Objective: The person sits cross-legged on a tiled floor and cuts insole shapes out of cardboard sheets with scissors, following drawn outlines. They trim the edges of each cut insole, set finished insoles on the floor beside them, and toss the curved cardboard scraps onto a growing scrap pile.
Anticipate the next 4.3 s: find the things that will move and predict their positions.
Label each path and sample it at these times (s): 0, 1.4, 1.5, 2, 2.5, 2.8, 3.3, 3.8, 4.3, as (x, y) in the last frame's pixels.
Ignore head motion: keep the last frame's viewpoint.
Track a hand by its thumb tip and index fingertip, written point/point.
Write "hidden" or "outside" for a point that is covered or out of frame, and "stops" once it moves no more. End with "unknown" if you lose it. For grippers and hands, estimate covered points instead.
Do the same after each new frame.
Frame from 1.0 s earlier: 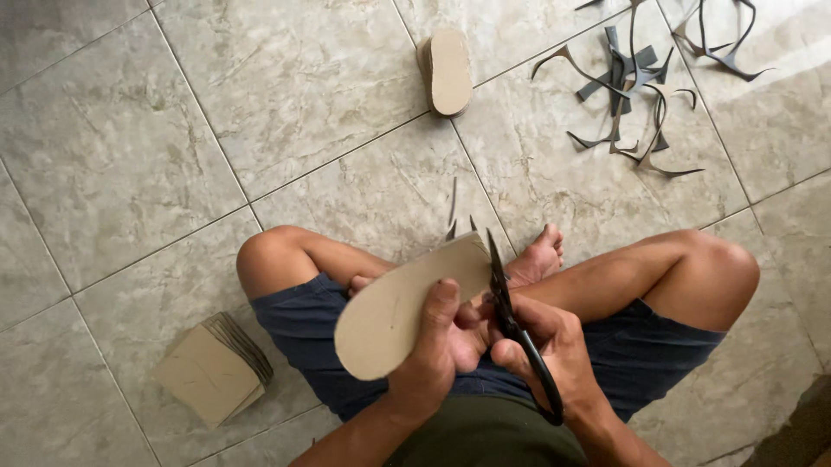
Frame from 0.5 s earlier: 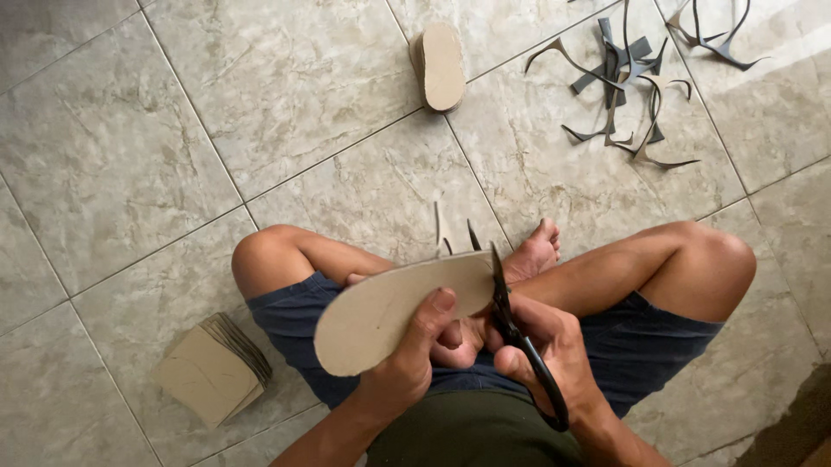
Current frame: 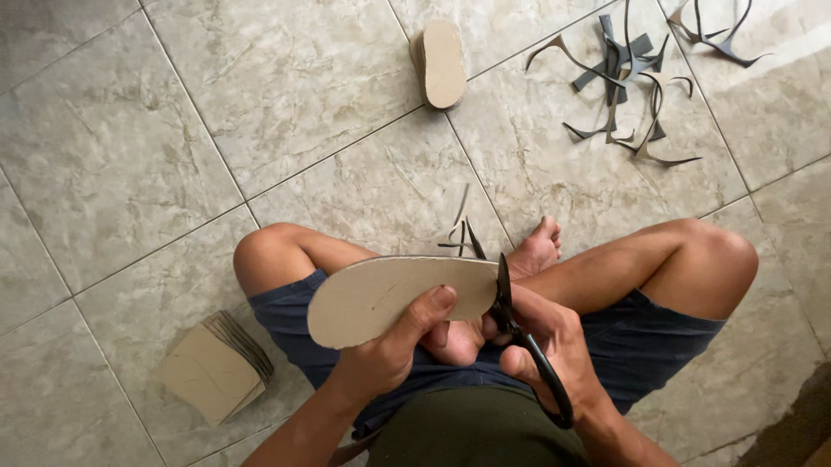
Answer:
black scissors: (512, 330) (506, 339) (501, 330) (554, 299) (532, 316) (544, 283) (571, 270) (610, 263) (572, 69)
tan cardboard insole with black backing: (400, 298) (390, 267) (391, 267) (478, 284) (483, 281) (473, 273) (508, 247) (541, 235) (511, 12)
cardboard offcut with thin trailing strip: hidden (479, 244) (483, 243) (493, 203) (493, 203) (493, 203) (493, 203) (475, 201) (318, 279)
left hand: (443, 290)/(445, 307) (423, 292)/(415, 311) (427, 289)/(419, 307) (455, 269)/(465, 247) (464, 272)/(478, 259) (466, 274)/(478, 259) (469, 234)/(465, 194) (475, 217)/(472, 210) (341, 262)/(343, 243)
right hand: (517, 365)/(484, 313) (496, 383)/(501, 360) (490, 373)/(505, 360) (510, 326)/(509, 307) (503, 314)/(503, 308) (528, 294)/(522, 314) (534, 287)/(533, 285) (567, 272)/(565, 274) (539, 71)/(534, 81)

